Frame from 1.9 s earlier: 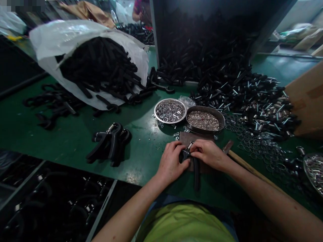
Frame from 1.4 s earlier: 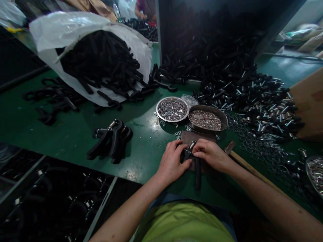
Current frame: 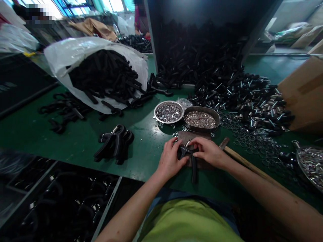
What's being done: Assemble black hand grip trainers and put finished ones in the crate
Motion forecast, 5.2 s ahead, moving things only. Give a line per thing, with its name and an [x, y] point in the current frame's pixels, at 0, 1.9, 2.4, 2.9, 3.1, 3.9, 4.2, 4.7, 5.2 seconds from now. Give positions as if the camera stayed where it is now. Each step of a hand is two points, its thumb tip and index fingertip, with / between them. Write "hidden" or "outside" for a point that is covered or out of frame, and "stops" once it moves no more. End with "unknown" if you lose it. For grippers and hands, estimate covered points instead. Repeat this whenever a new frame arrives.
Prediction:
assembled black hand grip trainer: [190, 156] [123, 135] [109, 138] stops
black grip handle with adjuster slot: hidden hidden hidden hidden hidden [163, 132] [176, 135] [178, 151] [189, 158]
small steel spring: hidden hidden hidden hidden hidden hidden [219, 144] [207, 156] [208, 153]
left hand: [185, 158]/[183, 142] [116, 137]/[113, 137] [153, 104]/[152, 104] [193, 95]/[194, 94] [189, 93]/[191, 92] [172, 133]/[171, 133] [173, 136]/[177, 134] [198, 156]/[194, 152] [202, 160]/[198, 161]

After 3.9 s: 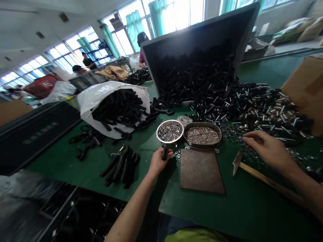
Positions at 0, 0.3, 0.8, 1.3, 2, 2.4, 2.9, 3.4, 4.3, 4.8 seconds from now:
black grip handle with adjuster slot: [165, 153] [178, 155] [176, 174] [188, 181] [203, 184] [194, 185] [199, 190] [188, 178] [170, 171] [172, 171]
small steel spring: hidden [218, 164] [203, 180] [205, 176] [207, 171] [201, 169] hidden hidden [171, 154] [172, 154]
thin metal ring: hidden hidden hidden hidden hidden [229, 141] [212, 154] [188, 171] [170, 161] [171, 161]
left hand: [172, 153]/[172, 153] [175, 156]/[178, 154] [195, 179]/[192, 175] [202, 183]/[199, 184] [214, 188]/[210, 183] [201, 177]/[200, 185] [196, 164]/[208, 179] [193, 171]/[196, 180] [166, 155]/[178, 164] [167, 154]/[178, 162]
right hand: [245, 138]/[245, 137] [217, 165]/[216, 162] [200, 185]/[201, 180] [203, 174]/[203, 169] [204, 173]/[202, 169] [229, 140]/[230, 141] [203, 170]/[202, 172] [191, 167]/[189, 172] [172, 129]/[172, 129] [195, 117]/[193, 116]

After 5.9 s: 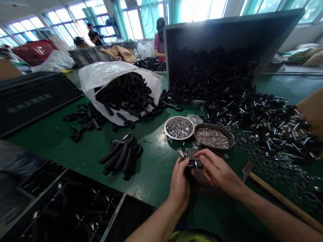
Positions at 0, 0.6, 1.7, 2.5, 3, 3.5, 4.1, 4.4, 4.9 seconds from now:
black grip handle with adjuster slot: [188, 171] [192, 164] [198, 172] [199, 173] [199, 172] [191, 170] [200, 178] stops
small steel spring: [181, 153] [189, 151] hidden [204, 161] [204, 161] [195, 150] [201, 155] [202, 156] [207, 159]
black adjustment knob with screw: [197, 164] [199, 165] [201, 177] [202, 178] [203, 177] [186, 157] [192, 162] [194, 163] [198, 167]
left hand: [186, 158]/[187, 157] [205, 170]/[189, 157] [203, 184]/[198, 166] [202, 187]/[203, 163] [204, 184]/[201, 161] [185, 153]/[191, 155] [189, 158]/[200, 162] [191, 159]/[201, 163] [196, 162]/[205, 164]
right hand: [201, 160]/[194, 157] [198, 156]/[195, 166] [203, 161]/[199, 164] [200, 124]/[197, 125] [192, 120]/[193, 118] [197, 119]/[196, 119] [210, 163]/[209, 166] [211, 164]/[212, 165] [209, 168]/[211, 166]

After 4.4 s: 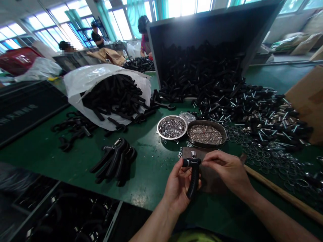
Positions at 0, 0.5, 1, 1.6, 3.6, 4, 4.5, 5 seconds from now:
black grip handle with adjuster slot: [194, 179] [193, 180] [198, 175] [199, 174] hidden [227, 181] [230, 207] [224, 207]
black hooked grip handle: hidden hidden hidden hidden [152, 120] [167, 136] [200, 181] [202, 187]
wooden-handled hammer: [280, 192] [280, 192] [280, 192] [283, 192] [287, 197] stops
small steel spring: [194, 155] [199, 157] [207, 163] [208, 167] hidden [220, 156] [218, 171] [214, 177]
black adjustment knob with screw: [186, 163] [190, 166] [202, 177] [202, 181] hidden hidden [244, 200] [240, 203]
left hand: [182, 159]/[193, 162] [187, 162]/[197, 163] [206, 188]/[205, 163] [205, 190]/[199, 167] [148, 112]/[146, 112] [173, 134]/[163, 121] [233, 204]/[209, 180] [235, 214]/[215, 184]
right hand: [203, 162]/[203, 163] [200, 166]/[202, 164] [209, 171]/[203, 170] [264, 180]/[260, 178] unknown

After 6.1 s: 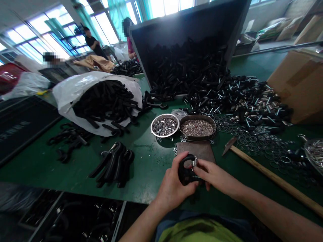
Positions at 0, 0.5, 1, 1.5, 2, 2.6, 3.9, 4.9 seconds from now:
black grip handle with adjuster slot: [198, 183] [201, 187] [197, 178] [197, 178] [197, 178] [197, 178] [198, 179] [180, 167]
black hooked grip handle: [184, 174] [187, 174] [183, 171] [183, 171] [183, 171] [183, 171] [186, 162] [196, 164]
wooden-handled hammer: [273, 176] [273, 176] [273, 176] [273, 176] [273, 176] [273, 176] [235, 168] [245, 160]
small steel spring: [195, 163] [195, 164] [192, 156] [192, 156] [192, 156] [192, 156] [193, 156] [190, 151]
black adjustment knob with screw: hidden hidden [205, 165] [205, 165] [205, 165] [205, 165] [206, 166] [178, 153]
small metal pivot pin: hidden hidden hidden hidden [161, 130] [183, 161] hidden hidden
left hand: [196, 183]/[185, 154] [201, 184]/[190, 156] [163, 127]/[165, 127] [162, 125]/[164, 125] [161, 130]/[163, 130] [182, 162]/[180, 159] [190, 168]/[191, 162] [197, 176]/[196, 164]
right hand: [193, 164]/[189, 170] [192, 166]/[194, 170] [172, 125]/[173, 126] [164, 125]/[166, 123] [171, 120]/[168, 120] [190, 147]/[192, 151] [217, 156]/[207, 148] [208, 127]/[205, 125]

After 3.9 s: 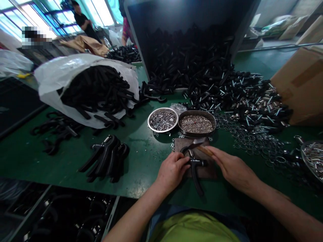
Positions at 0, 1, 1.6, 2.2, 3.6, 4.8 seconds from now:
black grip handle with adjuster slot: [196, 177] [177, 165] [181, 163] [181, 163] [178, 167] [179, 170]
black hooked grip handle: [184, 159] [194, 162] [196, 164] [196, 164] [195, 166] [196, 168]
wooden-handled hammer: [237, 169] [247, 161] [247, 161] [247, 161] [247, 161] [238, 170]
small steel spring: [191, 153] [189, 148] [189, 146] [189, 146] [191, 149] hidden
black adjustment knob with screw: [204, 163] [176, 150] [177, 150] [177, 150] hidden hidden
left hand: [188, 165]/[189, 159] [196, 176]/[194, 162] [175, 118]/[176, 116] [179, 109]/[177, 105] [193, 158]/[190, 157] [194, 158]/[191, 156]
right hand: [218, 155]/[207, 146] [209, 124]/[206, 122] [175, 111]/[175, 111] [192, 113]/[192, 113] [210, 149]/[207, 143] [222, 157]/[212, 146]

